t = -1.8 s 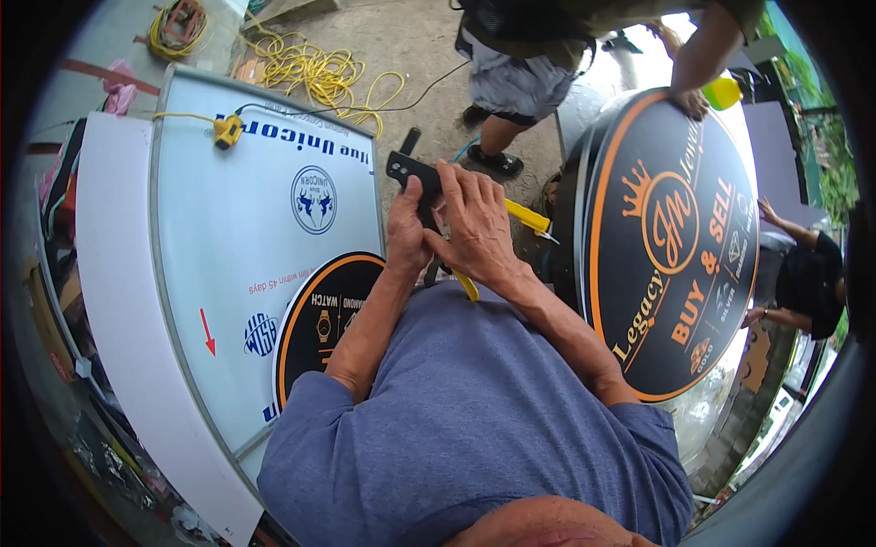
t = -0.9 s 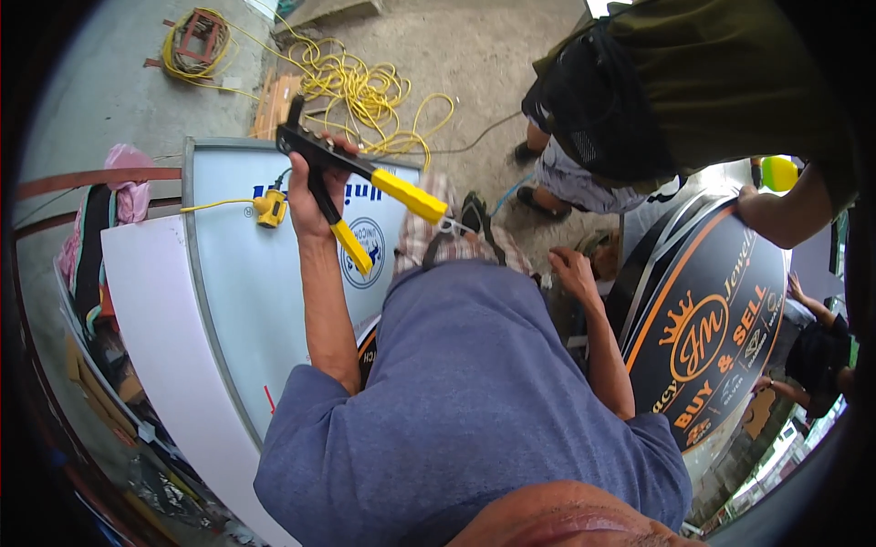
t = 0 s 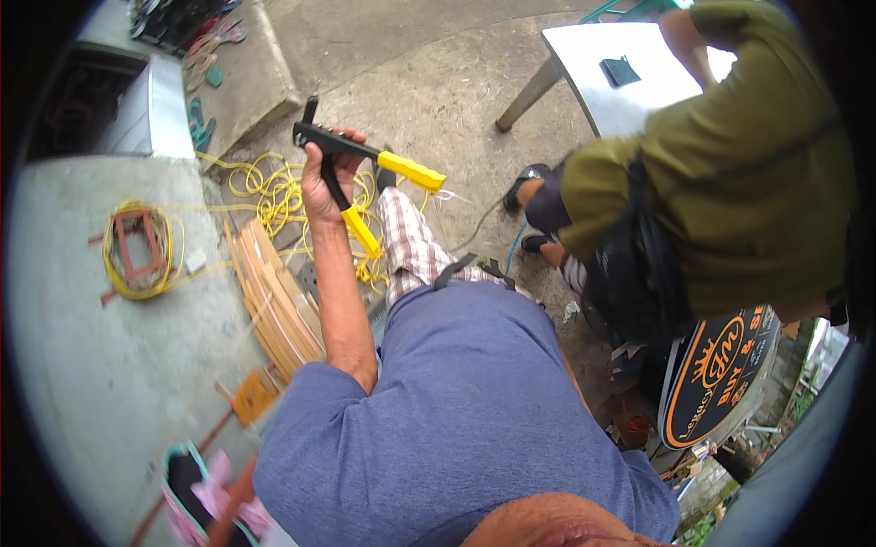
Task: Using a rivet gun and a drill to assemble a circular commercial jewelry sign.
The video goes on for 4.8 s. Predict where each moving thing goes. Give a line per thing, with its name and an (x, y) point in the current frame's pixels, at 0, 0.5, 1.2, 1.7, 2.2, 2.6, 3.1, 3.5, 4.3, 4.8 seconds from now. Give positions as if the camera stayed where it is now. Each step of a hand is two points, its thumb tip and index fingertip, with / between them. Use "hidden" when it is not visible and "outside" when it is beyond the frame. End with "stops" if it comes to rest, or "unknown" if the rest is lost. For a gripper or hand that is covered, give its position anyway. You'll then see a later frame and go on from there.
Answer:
black rivet gun with yellow handles: (345, 148) (241, 82) outside outside outside (691, 2) (747, 122) (742, 180) (737, 195) (734, 199)
silver blind rivet: (315, 89) (245, 41) outside outside outside (719, 22) hidden hidden (750, 212) (748, 216)
left hand: (305, 149)/(334, 131) (221, 77)/(242, 76) outside outside outside (696, 3)/(692, 11) (759, 133)/(748, 136) (750, 186)/(741, 190) (743, 198)/(735, 203) (746, 200)/(737, 207)

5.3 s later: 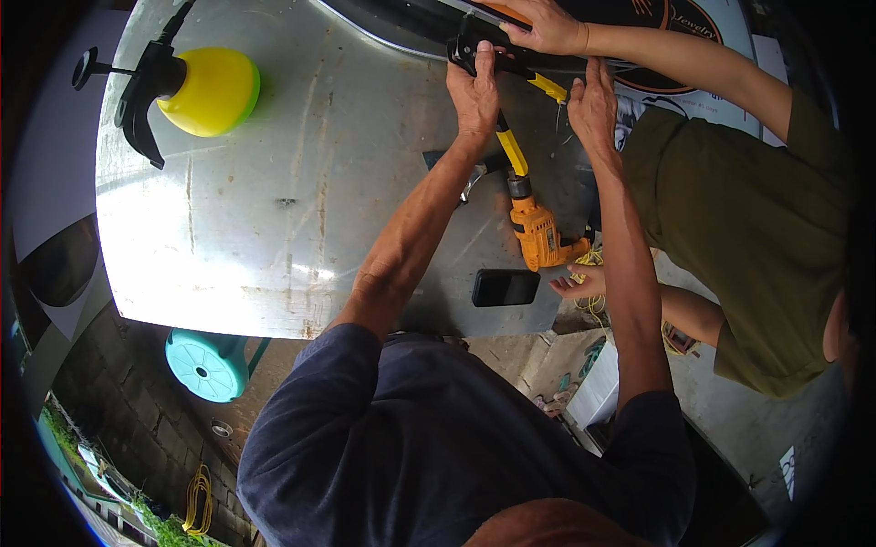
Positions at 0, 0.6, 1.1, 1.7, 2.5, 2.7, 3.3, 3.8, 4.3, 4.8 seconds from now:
left hand: (485, 44)/(493, 45) (473, 39)/(487, 41) (511, 45)/(518, 53) (489, 40)/(503, 53) (503, 64)/(526, 63) (511, 63)/(527, 69) (518, 52)/(521, 56) (520, 99)/(520, 94) (517, 64)/(532, 65) (519, 53)/(532, 63)
right hand: (581, 79)/(593, 54) (526, 136)/(556, 70) (532, 132)/(554, 78) (526, 121)/(537, 89) (521, 157)/(551, 78) (524, 157)/(554, 80) (548, 114)/(549, 86) (567, 91)/(562, 73) (537, 151)/(558, 79) (544, 122)/(558, 83)

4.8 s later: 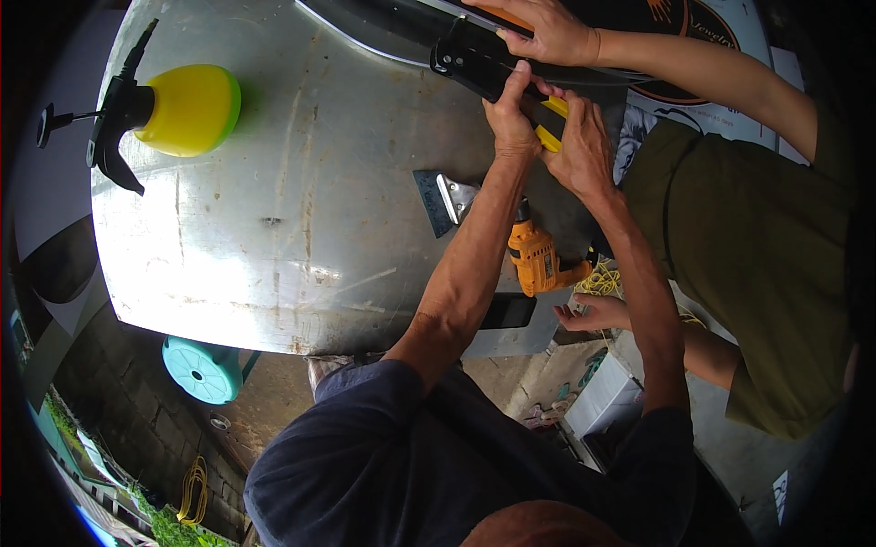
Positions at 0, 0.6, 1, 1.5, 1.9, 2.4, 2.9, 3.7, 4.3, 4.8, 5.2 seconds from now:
black rivet gun with yellow handles: (495, 81) (488, 80) (443, 193) (378, 283) (357, 310) (345, 319) (457, 366) (570, 373) (650, 306) (719, 268) (745, 231)
left hand: (520, 64)/(535, 75) (508, 55)/(520, 75) (476, 177)/(482, 192) (419, 309)/(402, 301) (349, 347)/(337, 323) (321, 363)/(324, 336) (428, 390)/(435, 366) (531, 365)/(528, 355) (530, 301)/(531, 290) (527, 305)/(523, 307) (648, 277)/(649, 270)
right hand: (547, 139)/(564, 97) (545, 122)/(558, 111) (500, 230)/(513, 220) (395, 338)/(416, 328) (393, 342)/(394, 325) (374, 361)/(378, 341) (443, 375)/(441, 371) (563, 385)/(560, 385) (643, 318)/(640, 317) (715, 284)/(707, 277) (741, 244)/(736, 240)

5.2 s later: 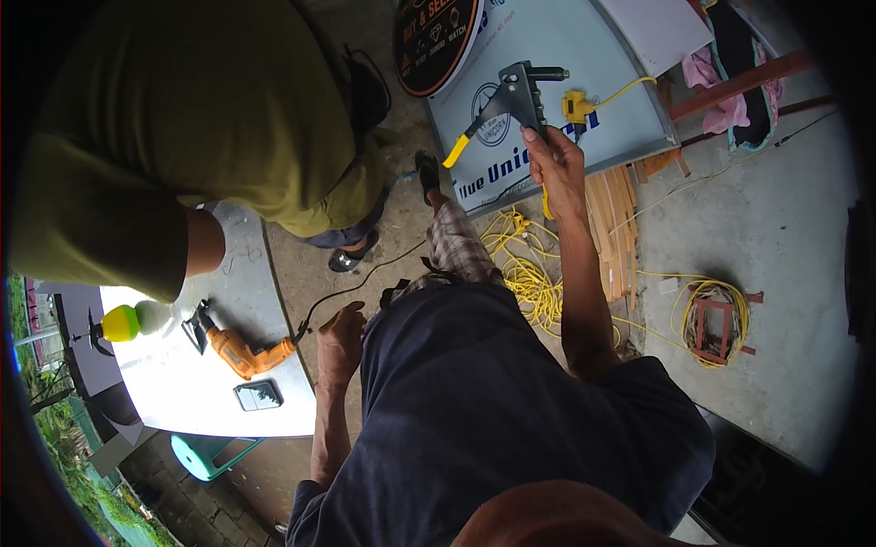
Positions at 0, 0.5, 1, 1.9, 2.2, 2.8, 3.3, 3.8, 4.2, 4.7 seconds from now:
black rivet gun with yellow handles: (515, 109) outside outside outside outside outside outside outside outside outside
left hand: (360, 320)/(362, 311) (474, 77)/(476, 69) (427, 32)/(431, 33) outside outside outside outside outside/(204, 9) outside/(197, 11) (197, 2)/(194, 15)
right hand: (526, 135)/(525, 138) outside outside outside outside outside outside outside/(212, 0) (190, 32)/(187, 32) (190, 37)/(190, 38)

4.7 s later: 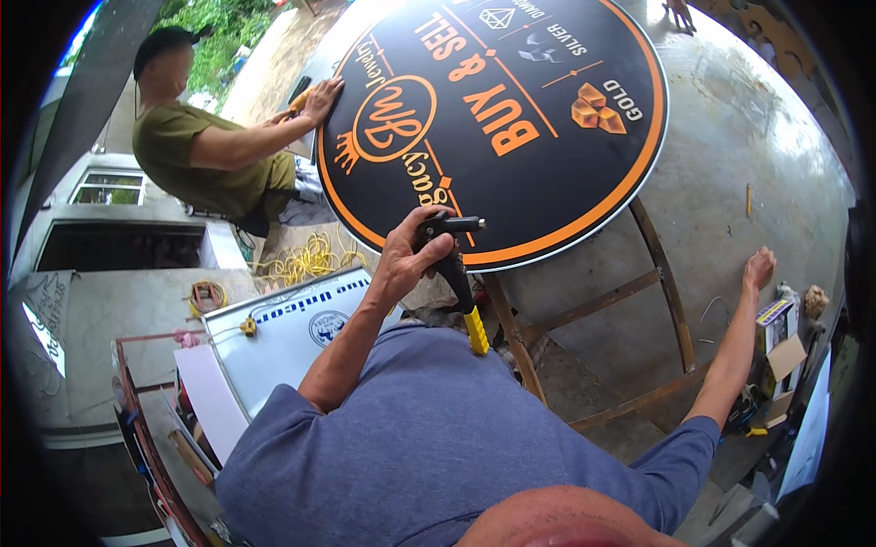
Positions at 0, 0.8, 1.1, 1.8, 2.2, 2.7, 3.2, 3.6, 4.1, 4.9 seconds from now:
black rivet gun with yellow handles: (449, 265) (364, 241) (333, 250) (322, 262) (311, 245) (341, 236) (394, 287) (579, 336) (676, 289) (476, 255)
silver blind rivet: (708, 230) (415, 189) (328, 204) (318, 215) (302, 198) (334, 178) (409, 230) (628, 305) (704, 258) (503, 184)
left hand: (451, 236)/(452, 214) (351, 204)/(367, 206) (321, 218)/(339, 216) (305, 237)/(322, 235) (291, 230)/(310, 217) (315, 217)/(335, 206) (372, 261)/(401, 257) (375, 239)/(389, 228) (335, 229)/(344, 225) (465, 218)/(492, 217)
right hand: (759, 250)/(760, 250) (429, 180)/(430, 177) (329, 193)/(337, 188) (309, 237)/(315, 222) (331, 264)/(332, 246) (358, 274)/(348, 223) (401, 296)/(408, 288) (550, 334)/(603, 345) (654, 278)/(695, 286) (453, 274)/(500, 242)

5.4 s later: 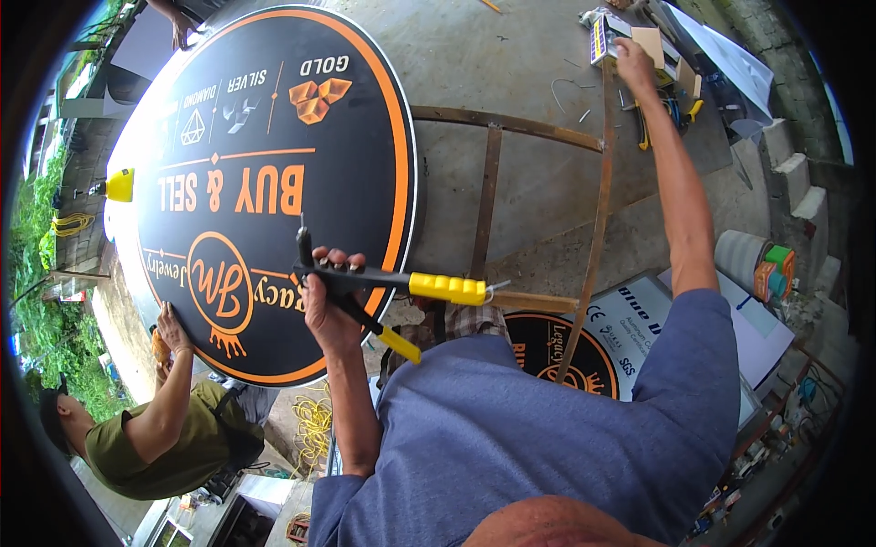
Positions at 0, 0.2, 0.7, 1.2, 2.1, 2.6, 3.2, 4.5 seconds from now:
black rivet gun with yellow handles: (353, 283) (343, 285) (342, 288) (360, 268) (362, 270) (351, 274) (316, 311) (334, 496)
silver blind rivet: (302, 219) (287, 229) (287, 233) (309, 205) (312, 209) (316, 207) (269, 258) (310, 504)
small bunch of silver rivets: hidden hidden hidden hidden (612, 52) (618, 44) (625, 35) (287, 436)
left hand: (307, 281)/(320, 252) (296, 285)/(310, 256) (297, 284)/(309, 257) (312, 258)/(328, 234) (316, 262)/(329, 239) (315, 267)/(328, 243) (285, 314)/(296, 285) (332, 511)/(320, 498)
right hand: (619, 41)/(617, 37) (619, 34)/(614, 31) (614, 45)/(618, 46) (598, 49)/(605, 44) (616, 44)/(614, 41) (618, 36)/(616, 35) (626, 17)/(621, 14) (285, 435)/(283, 434)

